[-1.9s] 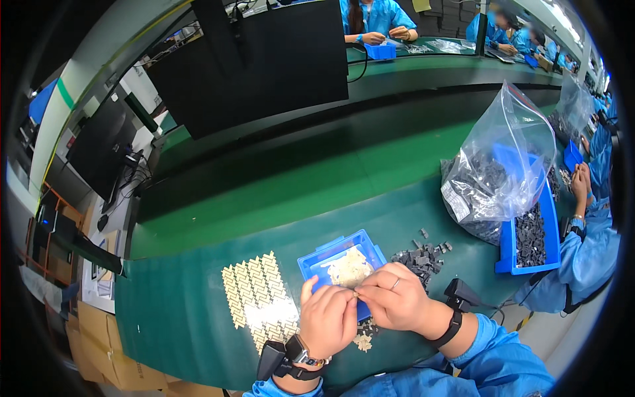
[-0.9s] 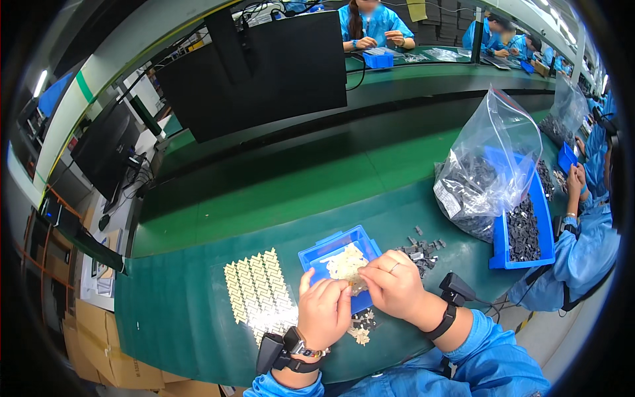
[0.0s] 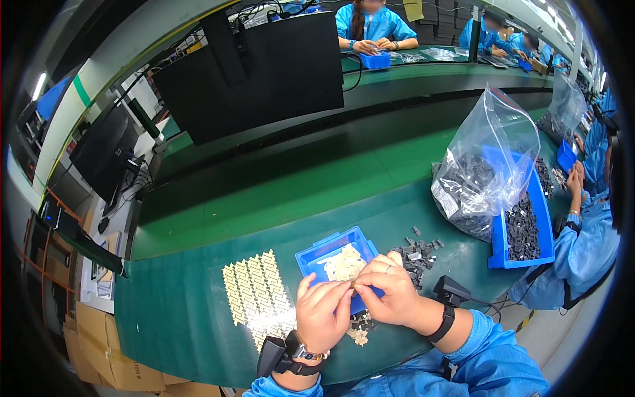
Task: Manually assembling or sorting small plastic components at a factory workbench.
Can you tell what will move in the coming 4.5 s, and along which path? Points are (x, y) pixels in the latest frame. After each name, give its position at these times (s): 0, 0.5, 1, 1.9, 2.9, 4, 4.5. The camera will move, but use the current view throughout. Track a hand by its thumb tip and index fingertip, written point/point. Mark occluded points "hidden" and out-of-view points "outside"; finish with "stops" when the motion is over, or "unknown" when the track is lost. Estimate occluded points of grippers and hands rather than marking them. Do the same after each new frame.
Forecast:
small clear film strip with beige stickers: (352, 280) (351, 279) (352, 282) (354, 282) (335, 272) (357, 278) (352, 278)
left hand: (347, 289)/(347, 284) (347, 290)/(348, 288) (348, 290)/(350, 289) (346, 295)/(349, 286) (333, 292)/(328, 268) (344, 291)/(345, 287) (342, 292)/(345, 288)

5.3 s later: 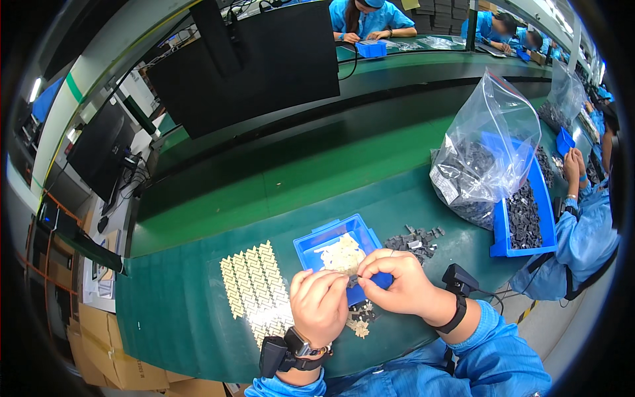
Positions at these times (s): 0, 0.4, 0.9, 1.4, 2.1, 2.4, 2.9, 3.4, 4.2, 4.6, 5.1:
small clear film strip with beige stickers: (351, 270) (353, 271) (354, 280) hidden hidden hidden hidden (336, 272) hidden hidden hidden
small black plastic piece: (353, 281) (355, 285) (357, 300) (356, 308) hidden hidden hidden hidden hidden hidden hidden
left hand: (339, 283)/(346, 280) (340, 286)/(346, 286) (336, 299)/(346, 300) (349, 302)/(352, 302) (292, 274)/(290, 259) (306, 273)/(299, 251) (311, 273)/(306, 250) (330, 282)/(327, 271) (315, 286)/(316, 281) (307, 279)/(309, 273) (310, 280)/(311, 274)
right hand: (360, 283)/(363, 281) (362, 287)/(365, 285) (364, 308)/(360, 300) (363, 323)/(359, 307) (521, 219)/(523, 213) (410, 307)/(405, 301) (367, 330)/(367, 322) (340, 264)/(342, 264) (326, 291)/(321, 283) (320, 287)/(317, 282) (320, 292)/(320, 284)

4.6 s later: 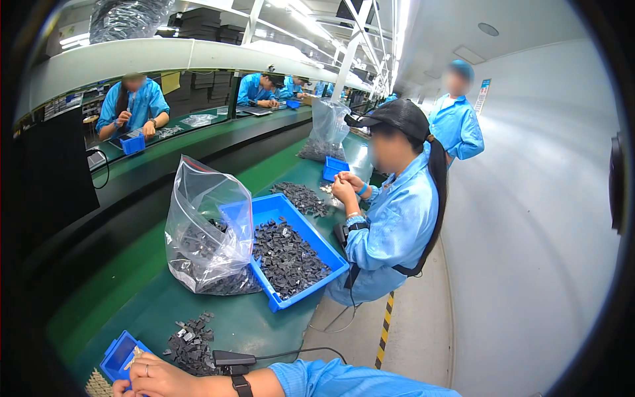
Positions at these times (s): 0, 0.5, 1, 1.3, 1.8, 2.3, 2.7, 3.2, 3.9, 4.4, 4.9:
left hand: (137, 393)/(135, 388) (137, 393)/(135, 388) (139, 392)/(136, 387) (141, 393)/(139, 391) (135, 393)/(131, 389) (138, 393)/(134, 388) (137, 392)/(133, 388) (139, 392)/(133, 386) (142, 394)/(137, 387) (143, 395)/(139, 387) (150, 394)/(144, 387)
right hand: (142, 396)/(137, 393) outside/(142, 394) outside/(144, 391) outside/(144, 389) (147, 387)/(145, 382) (145, 396)/(142, 390) (146, 394)/(140, 387) (144, 396)/(142, 391) outside/(149, 393) outside/(148, 390) (157, 396)/(152, 391)

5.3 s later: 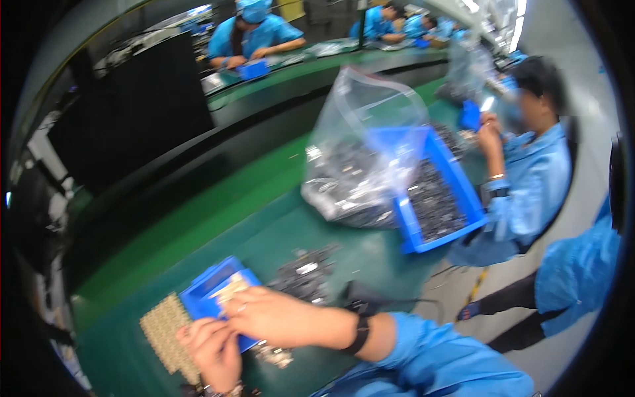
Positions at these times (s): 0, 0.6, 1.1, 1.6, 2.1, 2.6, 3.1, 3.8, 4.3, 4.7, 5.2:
left hand: (235, 333)/(234, 331) (231, 328)/(229, 325) (231, 326)/(232, 324) (234, 327)/(232, 323) (230, 327)/(230, 328) (227, 324)/(226, 322) (224, 333)/(235, 335) (229, 330)/(232, 327) (237, 336)/(237, 326) (224, 323)/(218, 312) (224, 334)/(232, 317)
right hand: (247, 333)/(238, 325) (242, 330)/(236, 325) (247, 327)/(239, 324) (251, 328)/(238, 321) (250, 327)/(241, 322) (243, 314)/(242, 311) (254, 339)/(239, 339) (245, 331)/(239, 322) (245, 328)/(243, 325) (301, 253)/(291, 241) (343, 246)/(326, 233)

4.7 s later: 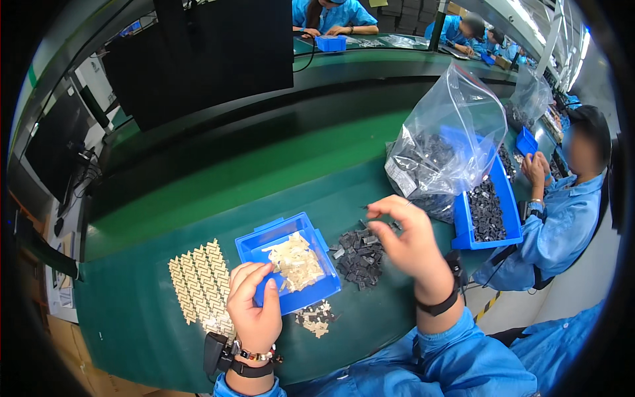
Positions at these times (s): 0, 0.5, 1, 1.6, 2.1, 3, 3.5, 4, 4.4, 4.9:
small clear film strip with beige stickers: (285, 268) (293, 270) (296, 281) (295, 273) (296, 273) (296, 270) (295, 274) stops
small black piece with amber film: hidden (382, 211) (299, 273) (294, 284) (301, 283) (299, 284) (301, 285) (306, 288) (306, 290) (303, 286)
left hand: (271, 281)/(270, 268) (266, 292)/(283, 275) (296, 291)/(288, 278) (279, 286)/(284, 277) (291, 292)/(293, 283) (291, 291)/(285, 268) (291, 291)/(288, 276) (293, 292)/(297, 287) (288, 299)/(296, 291) (288, 289)/(291, 287)
right hand: (373, 224)/(369, 209) (400, 229)/(389, 212) (315, 278)/(303, 270) (309, 286)/(304, 275) (310, 288)/(312, 285) (312, 287)/(312, 285) (312, 289)/(314, 286) (313, 292)/(317, 288) (309, 294)/(312, 282) (314, 280)/(308, 266)

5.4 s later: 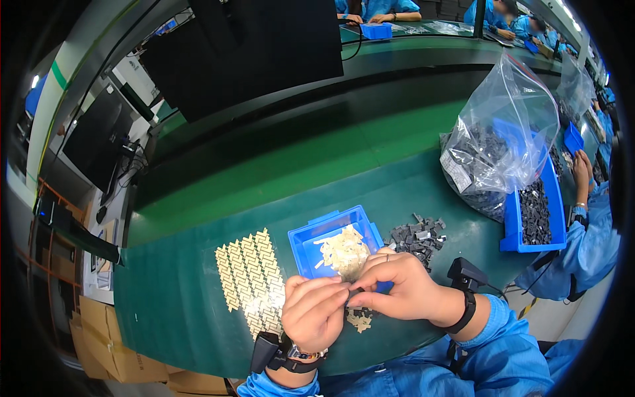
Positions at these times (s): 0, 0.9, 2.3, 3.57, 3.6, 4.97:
small clear film strip with beige stickers: (351, 269) (352, 271) (327, 249) (341, 265) stops
left hand: (339, 293)/(345, 292) (345, 296)/(346, 297) (305, 272)/(318, 258) (339, 281)/(336, 280) (340, 282)/(337, 280) (332, 278)/(335, 276)
right hand: (350, 305)/(354, 291) (359, 325)/(352, 308) (382, 323)/(377, 310) (352, 281)/(348, 277) (353, 281)/(349, 277) (360, 271)/(352, 265)

